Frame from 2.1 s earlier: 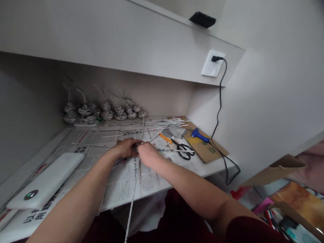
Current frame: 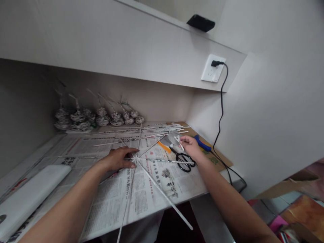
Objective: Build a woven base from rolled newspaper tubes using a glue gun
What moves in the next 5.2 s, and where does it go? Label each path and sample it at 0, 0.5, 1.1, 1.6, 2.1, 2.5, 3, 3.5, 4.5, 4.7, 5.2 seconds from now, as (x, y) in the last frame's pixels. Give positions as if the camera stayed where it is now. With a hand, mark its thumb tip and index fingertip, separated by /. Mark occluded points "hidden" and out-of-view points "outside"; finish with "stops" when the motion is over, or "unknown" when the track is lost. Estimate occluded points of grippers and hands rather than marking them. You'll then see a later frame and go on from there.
black-handled scissors: (182, 159) (182, 159) (182, 159) (182, 159) (182, 159) (182, 159) (182, 159) (182, 159) (185, 165) (184, 165) (186, 168)
short white paper tube offcut: (178, 141) (178, 142) (173, 148) (173, 148) (174, 149) (174, 149) (174, 149) (176, 146) stops
right hand: (179, 141)/(178, 140) (179, 143)/(177, 141) (177, 147)/(174, 146) (177, 149)/(174, 148) (179, 148)/(175, 146) (182, 152)/(180, 151) (186, 157)/(184, 156) (182, 149)/(182, 148) (192, 169)/(194, 167) (190, 169)/(194, 169) (179, 151)/(179, 151)

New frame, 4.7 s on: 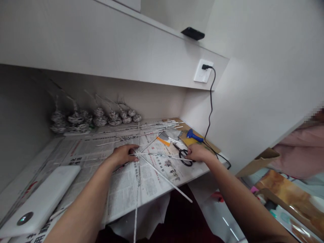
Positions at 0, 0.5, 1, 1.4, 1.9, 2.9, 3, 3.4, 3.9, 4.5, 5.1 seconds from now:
left hand: (137, 159)/(138, 147) (137, 160)/(138, 147) (137, 161)/(138, 147) (138, 159)/(138, 147) (141, 156)/(139, 149) (139, 153)/(140, 149) (139, 152)/(140, 149) (134, 151)/(136, 148) (137, 150)/(137, 147) (140, 151)/(139, 147) (140, 152)/(139, 148)
right hand: (188, 158)/(191, 157) (176, 144)/(177, 144) (157, 172)/(157, 172) (145, 224)/(139, 216) outside/(143, 234) (163, 208)/(159, 210) (163, 209)/(160, 211) (161, 207)/(161, 208) (162, 203)/(164, 203) (158, 209)/(162, 204) (164, 227)/(165, 220)

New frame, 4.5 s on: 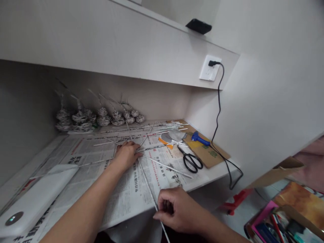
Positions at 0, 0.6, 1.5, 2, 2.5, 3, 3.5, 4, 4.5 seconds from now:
pair of long newspaper tubes: hidden hidden hidden hidden hidden hidden (158, 119) (198, 138) (201, 156)
left hand: (141, 153)/(141, 148) (141, 153)/(141, 149) (146, 149)/(143, 145) (146, 151)/(143, 147) (145, 151)/(143, 147) (144, 151)/(143, 147) (145, 152)/(143, 148) (144, 151)/(143, 147) (144, 145)/(144, 147)
right hand: (156, 220)/(161, 215) outside/(163, 235) (157, 130)/(157, 130) (151, 129)/(151, 128) (148, 128)/(147, 127) (147, 128)/(147, 127) (150, 123)/(146, 122) (178, 136)/(175, 138) (205, 160)/(202, 160)

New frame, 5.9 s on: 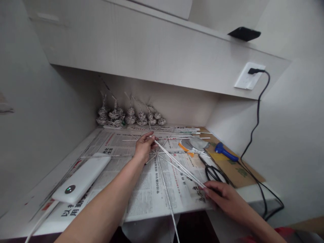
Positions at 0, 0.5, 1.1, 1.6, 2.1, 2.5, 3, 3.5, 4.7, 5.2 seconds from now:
pair of long newspaper tubes: (198, 182) (200, 183) (198, 180) (195, 184) (197, 183) (193, 184) (189, 190) (183, 179) (185, 180) (185, 181)
left hand: (155, 136)/(154, 133) (152, 137)/(154, 135) (151, 136)/(152, 136) (153, 137)/(154, 137) (159, 139)/(160, 139) (161, 141)/(163, 140) (163, 142)/(164, 140) (165, 147)/(162, 141) (169, 149)/(166, 144) (171, 149)/(167, 144)
right hand: (203, 187)/(204, 196) (205, 187)/(204, 194) (203, 182)/(203, 188) (199, 188)/(204, 199) (197, 187)/(196, 191) (190, 186)/(190, 193) (176, 160)/(174, 161) (160, 140)/(160, 142) (164, 144)/(163, 146) (163, 144)/(165, 147)

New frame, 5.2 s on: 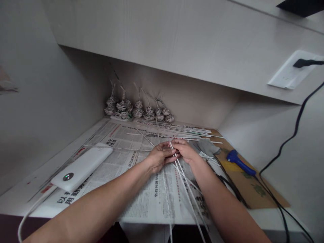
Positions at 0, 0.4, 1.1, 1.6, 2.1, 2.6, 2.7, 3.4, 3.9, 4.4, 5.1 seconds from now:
pair of long newspaper tubes: (189, 189) (190, 191) (188, 191) (187, 186) (188, 190) (193, 208) (194, 211) (196, 212) (197, 211) (198, 218) (196, 214)
blue glue gun: (239, 162) (239, 162) (239, 162) (239, 162) (239, 162) (239, 162) (239, 162) (239, 160) (238, 160) (229, 167) (206, 161)
left hand: (177, 150)/(173, 144) (177, 150)/(172, 144) (173, 149)/(171, 143) (176, 151)/(172, 144) (175, 150)/(173, 144) (176, 154)/(173, 146) (176, 154)/(174, 146) (174, 150)/(174, 147) (175, 150)/(175, 147) (177, 151)/(178, 149) (180, 154)/(180, 154)
right hand: (168, 144)/(170, 146) (168, 140)/(169, 145) (171, 137)/(173, 145) (168, 143)/(169, 148) (169, 140)/(167, 146) (167, 140)/(169, 148) (168, 139)/(170, 148) (246, 171)/(247, 169) (248, 173)/(245, 162) (228, 176)/(224, 173) (205, 173)/(201, 168)

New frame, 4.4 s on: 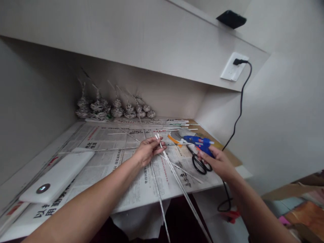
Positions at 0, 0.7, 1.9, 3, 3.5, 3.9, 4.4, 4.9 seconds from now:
blue glue gun: (200, 144) (183, 142) (183, 141) (183, 141) (183, 142) (184, 145) (216, 145) (208, 141)
right hand: (200, 151)/(198, 150) (183, 152)/(180, 149) (183, 150)/(182, 151) (184, 151)/(183, 152) (183, 152)/(182, 151) (185, 154)/(182, 151) (219, 151)/(219, 145) (212, 144)/(212, 140)

